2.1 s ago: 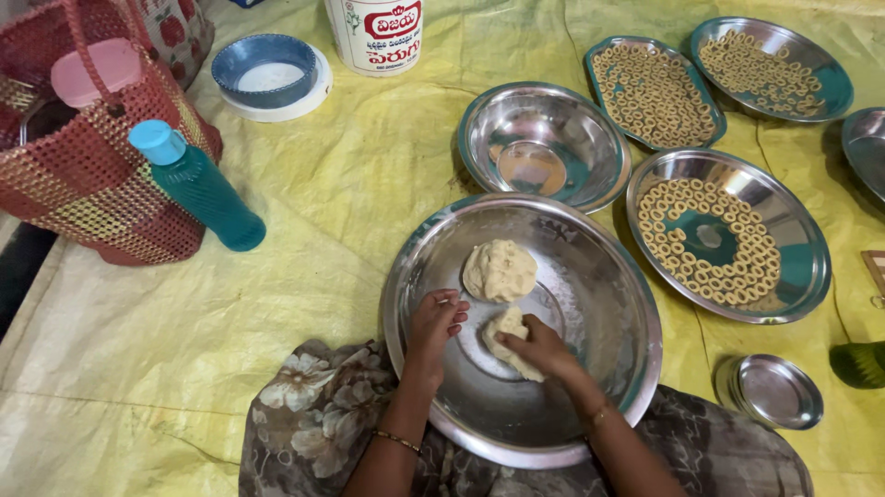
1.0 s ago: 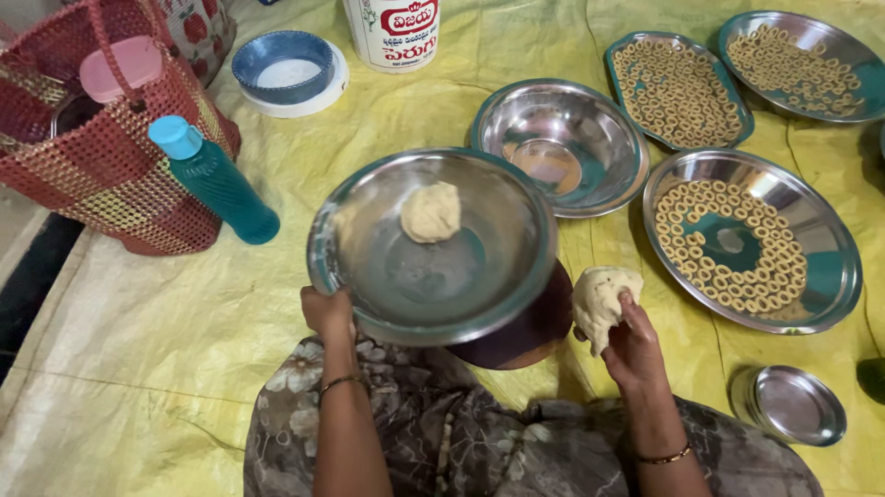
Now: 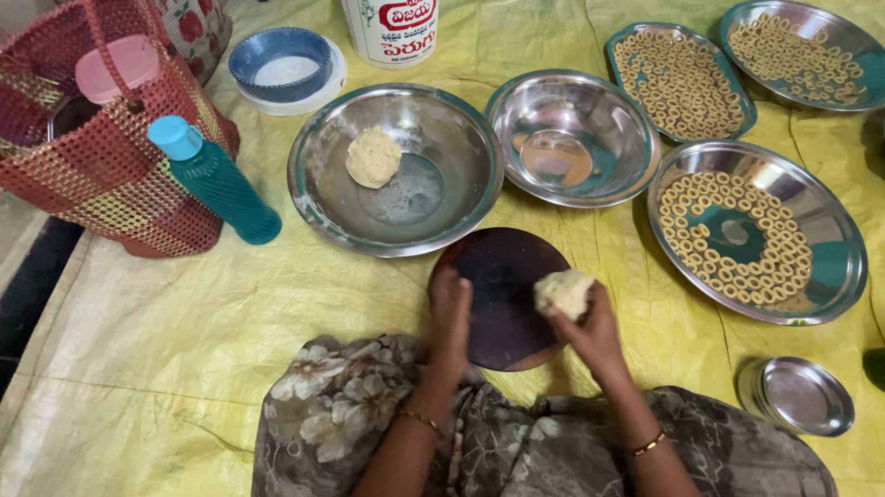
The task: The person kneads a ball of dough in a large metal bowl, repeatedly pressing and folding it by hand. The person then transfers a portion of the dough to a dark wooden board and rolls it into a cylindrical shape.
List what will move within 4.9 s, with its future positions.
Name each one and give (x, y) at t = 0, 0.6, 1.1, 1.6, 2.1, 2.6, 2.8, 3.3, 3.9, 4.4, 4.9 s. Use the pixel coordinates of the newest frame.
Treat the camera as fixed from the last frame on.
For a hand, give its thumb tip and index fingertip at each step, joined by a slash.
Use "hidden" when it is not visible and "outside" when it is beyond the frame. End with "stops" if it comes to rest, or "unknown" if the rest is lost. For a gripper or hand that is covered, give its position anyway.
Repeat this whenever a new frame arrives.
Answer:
dough portion for rolling: (563, 294) (433, 297) (451, 287) (508, 298) (497, 265) (505, 304) (509, 305) (500, 254) (497, 291) (504, 301) (504, 301)
left hand: (459, 280)/(441, 269) (381, 289)/(430, 272) (417, 277)/(437, 262) (456, 289)/(446, 284) (468, 300)/(444, 285) (451, 296)/(442, 289) (447, 301)/(440, 293) (452, 304)/(435, 298) (485, 304)/(485, 315) (578, 391)/(619, 394) outside/(654, 434)
right hand: (547, 311)/(575, 275) (518, 284)/(555, 258) (531, 275)/(535, 250) (481, 336)/(475, 301) (489, 275)/(494, 255) (476, 372)/(484, 315) (488, 346)/(496, 305) (498, 225)/(520, 191) (511, 290)/(529, 256) (662, 302)/(662, 230) (878, 314)/(866, 230)

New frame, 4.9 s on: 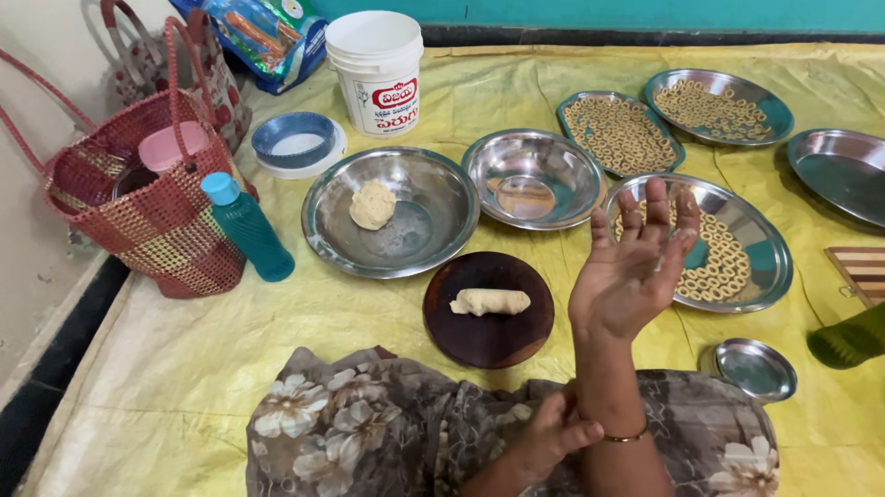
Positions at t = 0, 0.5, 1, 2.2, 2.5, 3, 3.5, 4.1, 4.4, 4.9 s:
left hand: (595, 427)/(610, 388) (609, 415)/(614, 399) (446, 403)/(446, 404) (330, 361)/(329, 362) (303, 369)/(302, 366) (326, 373)/(334, 361) (291, 380)/(294, 373) (278, 389)/(278, 383) (230, 404)/(230, 395) (441, 273)/(443, 264)
right hand: (692, 239)/(686, 197) (640, 233)/(652, 205) (620, 291)/(629, 285) (554, 347)/(558, 326) (550, 352)/(553, 329) (551, 356)/(554, 333) (545, 358)/(545, 334) (529, 349)/(533, 324) (468, 313)/(469, 289) (427, 442)/(418, 387)

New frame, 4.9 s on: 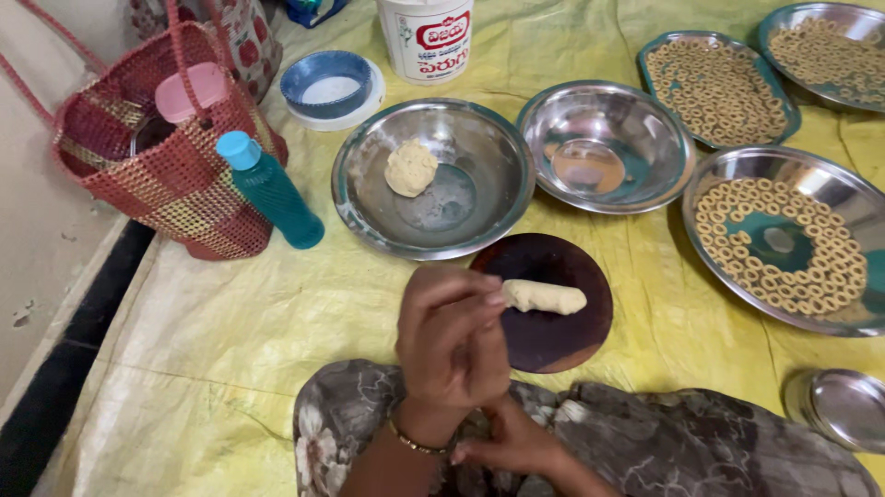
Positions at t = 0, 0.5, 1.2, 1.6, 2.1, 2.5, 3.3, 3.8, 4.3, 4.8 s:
dough portion for rolling: (542, 297) (542, 297) (542, 297) (542, 297) (530, 295) (530, 318) (542, 295) (538, 300) (545, 295) (540, 291)
left hand: (489, 302)/(494, 293) (561, 293)/(570, 280) (428, 211)/(417, 197) (475, 213)/(472, 196) (466, 313)/(453, 306) (488, 316)/(472, 280) (487, 329)/(469, 292) (542, 428)/(525, 424) (543, 442)/(533, 441) (543, 436)/(538, 437)
right hand: (460, 454)/(452, 386) (486, 458)/(445, 386) (464, 468)/(433, 405) (479, 427)/(458, 352) (523, 280)/(532, 247) (520, 336)/(534, 291) (556, 284)/(577, 258) (643, 329)/(670, 317) (587, 287)/(600, 280) (585, 294)/(591, 288)

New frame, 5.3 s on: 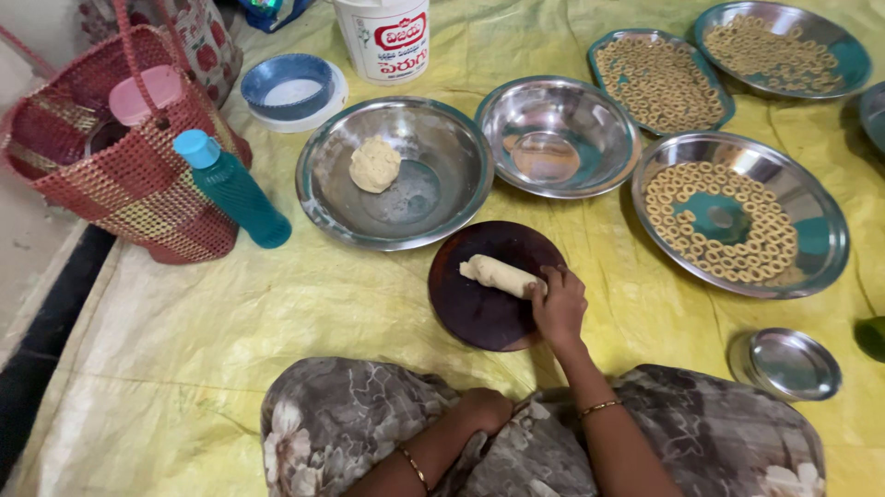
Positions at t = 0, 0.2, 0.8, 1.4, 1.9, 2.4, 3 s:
dough portion for rolling: (502, 276) (504, 277) (503, 269) (521, 322) (504, 279) (501, 296) (507, 283)
left hand: (504, 419)/(500, 418) (508, 372)/(492, 364) (468, 338)/(429, 315) (499, 325)/(500, 294) (510, 253)/(486, 226) (513, 320)/(488, 264) (514, 282)/(484, 246)
right hand: (533, 284)/(545, 266) (508, 286)/(529, 257) (502, 252)/(526, 220) (538, 325)/(542, 293) (512, 235)/(532, 211) (502, 308)/(509, 265) (510, 280)/(529, 245)

